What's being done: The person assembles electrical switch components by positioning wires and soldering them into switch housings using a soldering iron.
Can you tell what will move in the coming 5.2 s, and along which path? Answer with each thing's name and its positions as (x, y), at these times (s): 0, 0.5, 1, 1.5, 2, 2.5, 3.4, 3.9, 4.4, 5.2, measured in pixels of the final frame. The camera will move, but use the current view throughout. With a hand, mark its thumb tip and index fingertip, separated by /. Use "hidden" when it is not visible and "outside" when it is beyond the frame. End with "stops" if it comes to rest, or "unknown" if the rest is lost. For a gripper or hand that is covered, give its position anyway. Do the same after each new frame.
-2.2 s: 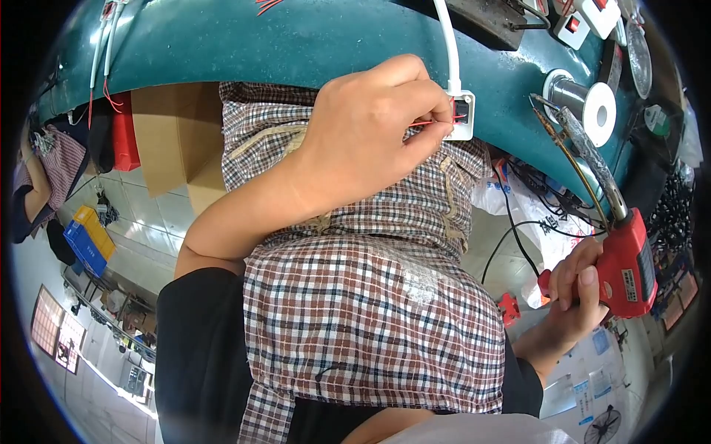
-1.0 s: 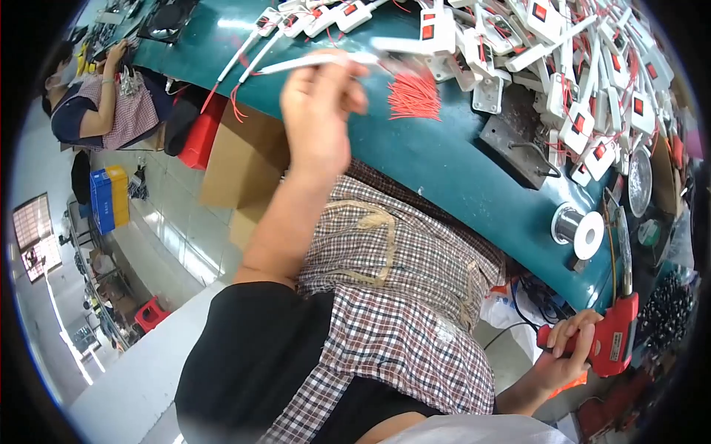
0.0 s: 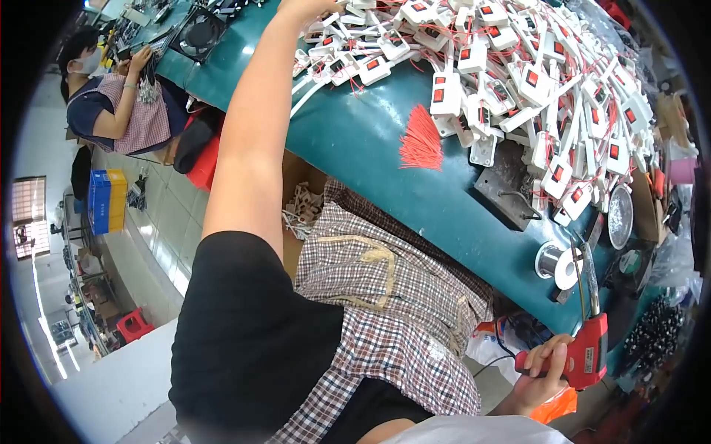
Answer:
red soldering gun: (588, 342) (588, 333) (578, 348) (566, 340) (567, 344) (557, 346) (536, 338) (540, 338) (545, 343) (548, 343)
white switch housing with stem: hidden (356, 3) (491, 242) (490, 233) (502, 232) (499, 232) (498, 234) (499, 233) (500, 233) (494, 232)
left hand: (330, 9)/(312, 7) outside (511, 228)/(492, 220) (464, 256)/(459, 250) (497, 239)/(493, 234) (498, 244)/(495, 237) (483, 237)/(486, 235) (483, 237)/(487, 234) (484, 241)/(485, 237) (480, 207)/(480, 200)
right hand: (564, 342)/(556, 345) (560, 336)/(561, 328) (550, 348)/(546, 346) (538, 338)/(532, 338) (541, 339)/(534, 340) (528, 343)/(526, 343) (504, 344)/(507, 341) (506, 344)/(512, 340) (512, 347)/(518, 341) (516, 345)/(520, 340)

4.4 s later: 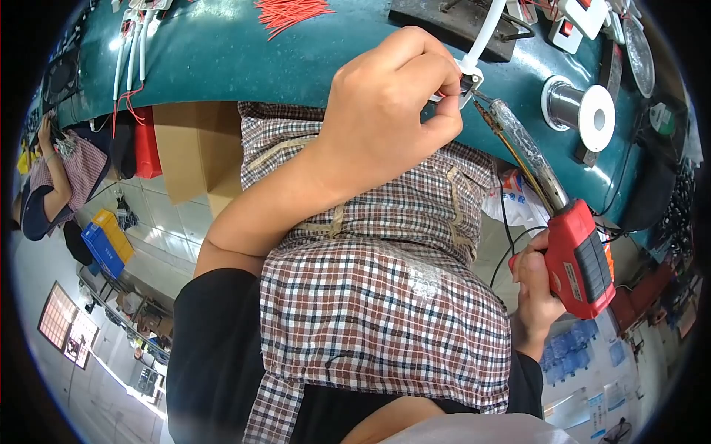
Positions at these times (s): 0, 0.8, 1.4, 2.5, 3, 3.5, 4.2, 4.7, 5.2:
red soldering gun: (575, 244) (580, 248) (576, 249) (559, 236) (560, 233) (564, 239) (567, 237) (562, 233) (572, 242)
short red wire: hidden hidden (279, 6) (455, 84) (454, 84) (454, 82) (454, 81) hidden hidden
left hand: (445, 97)/(442, 92) (410, 46)/(402, 34) (299, 2)/(285, 3) (431, 98)/(436, 101) (439, 102)/(434, 102) (432, 100)/(435, 101) (436, 93)/(437, 88) (435, 91)/(427, 90) (434, 92)/(425, 89)
right hand: (530, 250)/(537, 239) (534, 250)/(539, 239) (531, 251)/(536, 240) (516, 247)/(519, 240) (514, 246)/(518, 241) (517, 247)/(523, 242) (520, 245)/(525, 235) (515, 242)/(521, 233) (525, 246)/(532, 239)

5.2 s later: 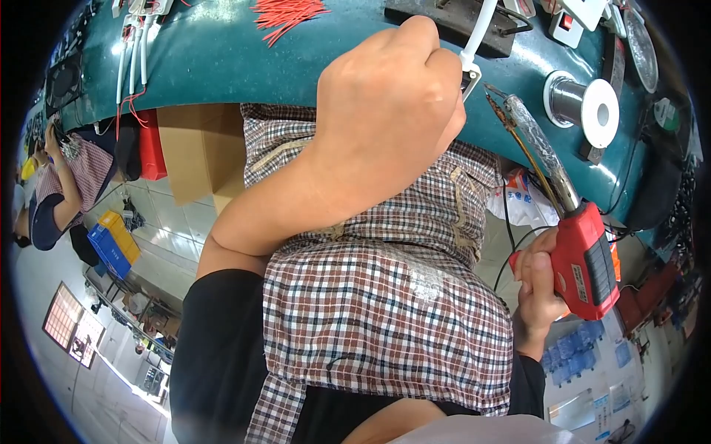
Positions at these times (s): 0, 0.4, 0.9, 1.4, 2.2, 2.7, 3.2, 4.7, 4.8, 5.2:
red soldering gun: (582, 245) (596, 257) (613, 279) (613, 279) (613, 258) (616, 252) (621, 249) (615, 242) (617, 241) (621, 248)
white switch housing with stem: (468, 73) (466, 73) (393, 3) (194, 7) (126, 34) hidden hidden hidden hidden hidden
bunch of wired white switch housings: (134, 33) (134, 33) (134, 33) (134, 33) (119, 55) (104, 59) (103, 37) (104, 46) stops
left hand: (440, 90)/(431, 87) (453, 79)/(439, 67) outside (180, 45)/(183, 37) (139, 59)/(115, 70) (114, 66)/(97, 77) (95, 33)/(79, 50) unknown
right hand: (534, 249)/(542, 241) (549, 258)/(554, 249) (577, 265)/(574, 254) (569, 260)/(572, 251) (558, 252)/(560, 251) (556, 239)/(555, 242) (556, 224)/(553, 228) (566, 241)/(563, 247) (567, 240)/(563, 246) (569, 247)/(567, 245)

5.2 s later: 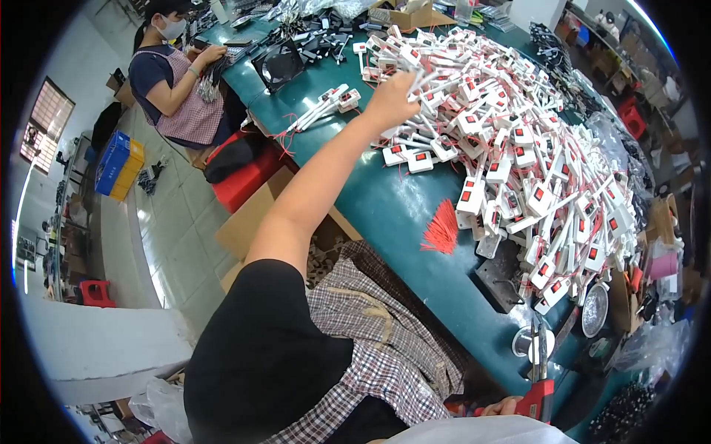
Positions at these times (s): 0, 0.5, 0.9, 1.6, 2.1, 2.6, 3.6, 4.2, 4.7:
red soldering gun: (538, 400) (535, 401) (532, 408) (547, 419) (542, 423) (543, 420) (541, 408) (537, 410) (535, 412)
handful of white switch housings: (411, 78) (413, 66) (419, 63) (538, 201) (526, 243) (506, 237) stops
handful of white switch housings: (407, 155) (407, 155) (407, 155) (407, 155) (407, 155) (407, 155) (404, 120) (391, 106) (394, 79)
left hand: (417, 103)/(416, 85) (424, 91)/(417, 75) (423, 79)/(414, 74) (576, 172)/(566, 188) (572, 196)/(568, 155) (453, 91)/(442, 89) (425, 152)/(418, 111) (418, 117)/(420, 116) (422, 99)/(421, 101)
right hand: (504, 401)/(503, 400) (497, 404)/(499, 403) (502, 405)/(504, 405) (521, 413)/(528, 401) (519, 416)/(521, 411) (522, 412)/(521, 408) (516, 402)/(516, 399) (512, 403)/(511, 402) (511, 405)/(512, 403)

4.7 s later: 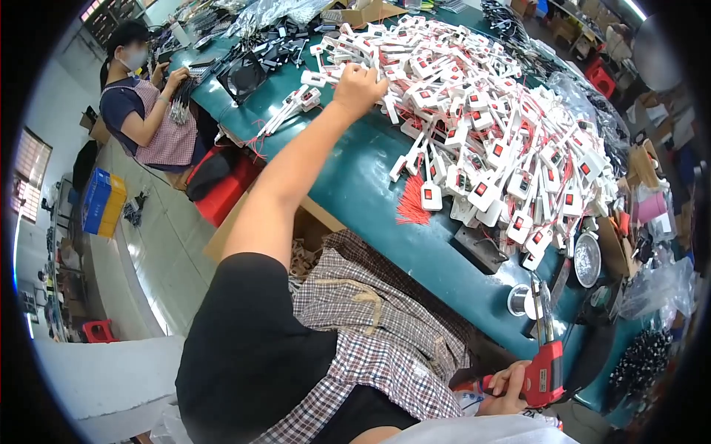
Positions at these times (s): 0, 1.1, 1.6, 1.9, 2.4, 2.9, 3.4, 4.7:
red soldering gun: (544, 369) (550, 390) (553, 385) (554, 382) (556, 378) (553, 377) (547, 378) (541, 368)
handful of white switch housings: (347, 71) (582, 166) hidden hidden hidden hidden hidden hidden
white switch housing with stem: hidden hidden hidden hidden (511, 168) (482, 226) (467, 283) (471, 288)
left hand: (377, 85)/(376, 87) (565, 145)/(572, 150) unknown
right hand: (518, 366)/(518, 364) (528, 384)/(528, 381) unknown

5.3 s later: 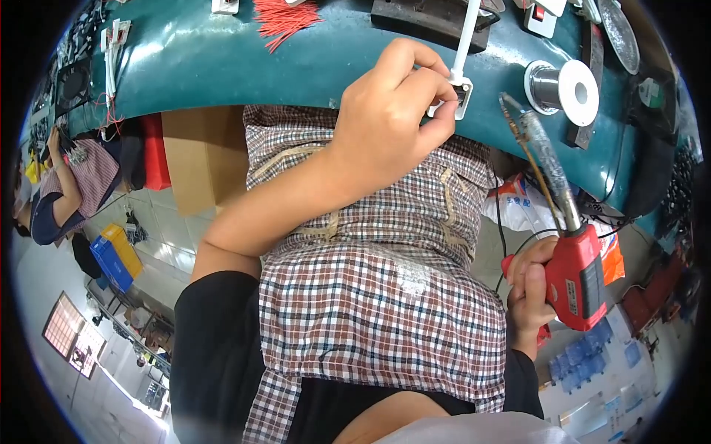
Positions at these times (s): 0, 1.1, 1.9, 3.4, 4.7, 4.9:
red soldering gun: (575, 266) (563, 248) (562, 247) (573, 259) (556, 249) (555, 246)
short red wire: hidden hidden hidden (287, 36) (460, 104) (459, 104)
right hand: (529, 265)/(532, 247) (516, 257)/(526, 249) (516, 256)/(524, 249) (532, 258)/(535, 255) (504, 261)/(511, 245) (512, 255)/(518, 245)

